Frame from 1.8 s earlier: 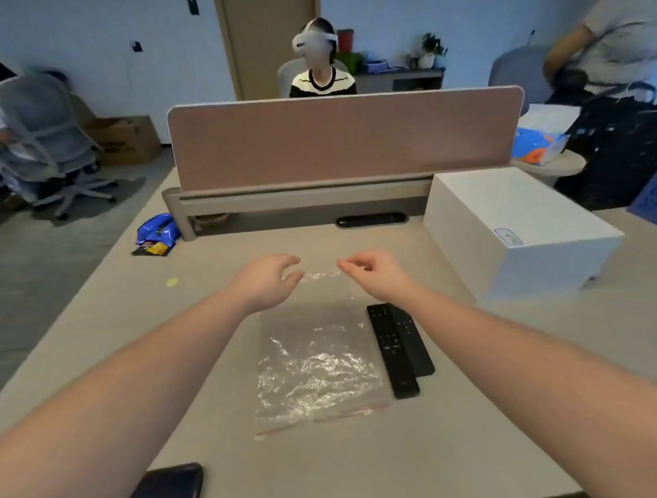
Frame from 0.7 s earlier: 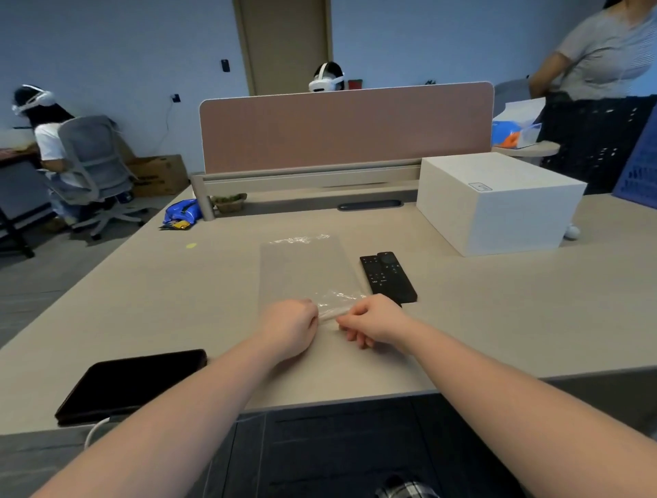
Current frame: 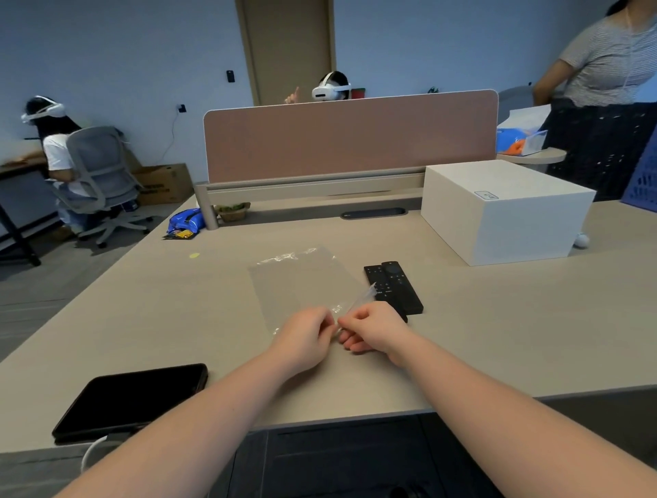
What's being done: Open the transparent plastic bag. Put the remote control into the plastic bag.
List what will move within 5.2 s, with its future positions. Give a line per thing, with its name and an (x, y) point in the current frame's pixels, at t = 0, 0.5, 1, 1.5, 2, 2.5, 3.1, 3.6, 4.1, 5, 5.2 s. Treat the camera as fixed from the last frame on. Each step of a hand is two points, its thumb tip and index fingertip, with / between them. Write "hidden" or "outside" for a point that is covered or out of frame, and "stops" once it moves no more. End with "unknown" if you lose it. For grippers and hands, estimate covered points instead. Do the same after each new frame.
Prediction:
transparent zip plastic bag: (308, 287) (321, 288) (319, 285) (319, 286) (319, 283) (321, 282) (315, 293) (305, 281) (330, 281) stops
long black remote control: (383, 287) (383, 287) (383, 287) (383, 287) (383, 291) (383, 289) (362, 234) (337, 306) (333, 304) (300, 289) (301, 282)
left hand: (333, 325)/(330, 327) (311, 290)/(310, 295) (300, 303)/(311, 302) (286, 290)/(311, 266) (300, 293)/(303, 287) (298, 296)/(297, 286) (291, 296)/(291, 299) (266, 283)/(271, 288) (316, 288)/(313, 293) (311, 306)/(310, 312) (307, 306)/(308, 313)
right hand: (339, 318)/(339, 330) (351, 320)/(352, 329) (354, 322)/(354, 331) (358, 320)/(355, 329) (371, 318)/(392, 312) (393, 305)/(397, 311) (387, 259)/(392, 241) (364, 314)/(363, 294) (333, 309)/(344, 302) (309, 320)/(313, 316) (321, 312)/(319, 314)

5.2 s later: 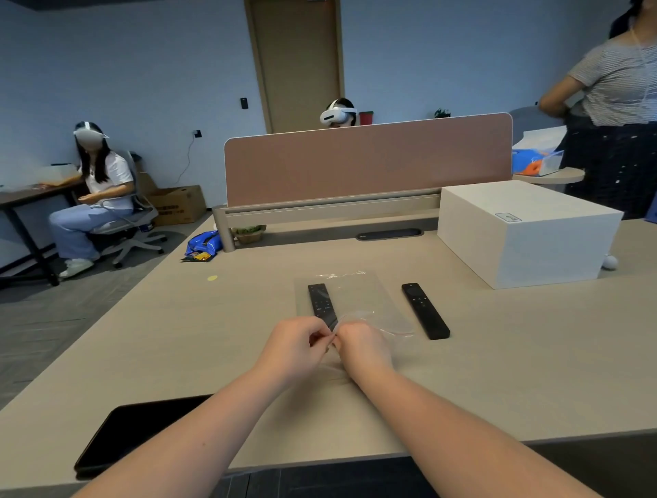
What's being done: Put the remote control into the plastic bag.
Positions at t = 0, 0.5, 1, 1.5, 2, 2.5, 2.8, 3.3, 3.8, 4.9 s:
short black remote control: (425, 311) (425, 311) (423, 308) (428, 305) (393, 330) (370, 338) (356, 323) (347, 308) (342, 299) (343, 301)
left hand: (330, 334)/(331, 340) (330, 331)/(330, 335) (330, 325)/(324, 323) (321, 333)/(328, 334) (316, 321)/(322, 322) (326, 314)/(331, 316) (330, 315)/(332, 316) (323, 316)/(326, 318) (323, 322)/(326, 322) (289, 382)/(296, 371)
right hand: (343, 338)/(340, 340) (355, 334)/(348, 337) (419, 326)/(427, 308) (437, 317)/(438, 311) (417, 338)/(408, 327) (371, 349)/(377, 344) (357, 347)/(367, 345) (369, 344)/(360, 341) (371, 346)/(361, 343) (382, 350)/(367, 333)

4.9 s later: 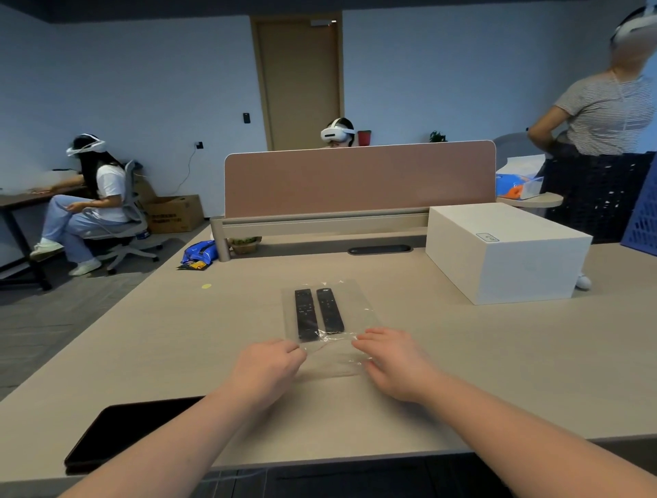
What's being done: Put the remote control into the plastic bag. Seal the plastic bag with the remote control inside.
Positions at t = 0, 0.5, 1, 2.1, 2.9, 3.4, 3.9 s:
left hand: (276, 387)/(282, 376) (290, 365)/(292, 362) (297, 350)/(295, 357) (297, 365)/(294, 367) (297, 359)/(298, 361) (271, 393)/(284, 382) (275, 402)/(288, 391)
right hand: (365, 358)/(352, 342) (326, 353)/(330, 349) (320, 356)/(328, 364) (350, 380)/(344, 375) (362, 364)/(351, 363) (366, 375)/(355, 375) (404, 378)/(392, 378)

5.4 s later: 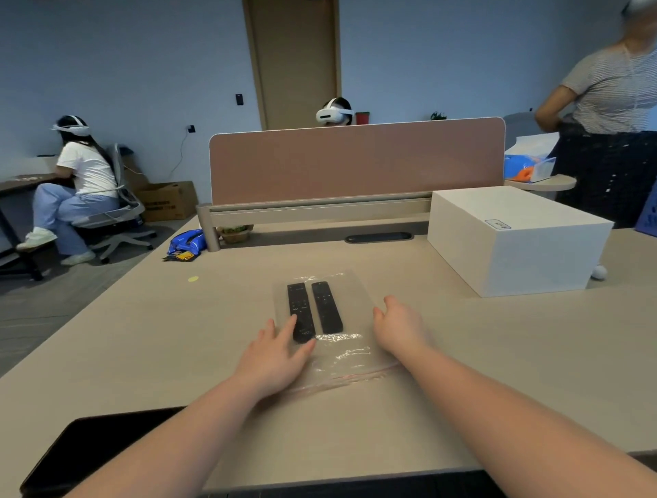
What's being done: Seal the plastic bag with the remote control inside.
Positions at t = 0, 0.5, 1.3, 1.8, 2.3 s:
transparent zip plastic bag: (331, 329) (345, 321) (409, 277) stops
long black remote control: (301, 312) (317, 304) (396, 261) stops
short black remote control: (327, 307) (338, 300) (412, 260) stops
left hand: (313, 341)/(294, 312) (342, 336)/(317, 301) (415, 284)/(391, 257) (409, 281)/(388, 255) (402, 294)/(380, 270)
right hand: (380, 307)/(386, 304) (398, 307)/(389, 282) (457, 267)/(449, 256) (459, 279)/(448, 267) (465, 287)/(459, 285)

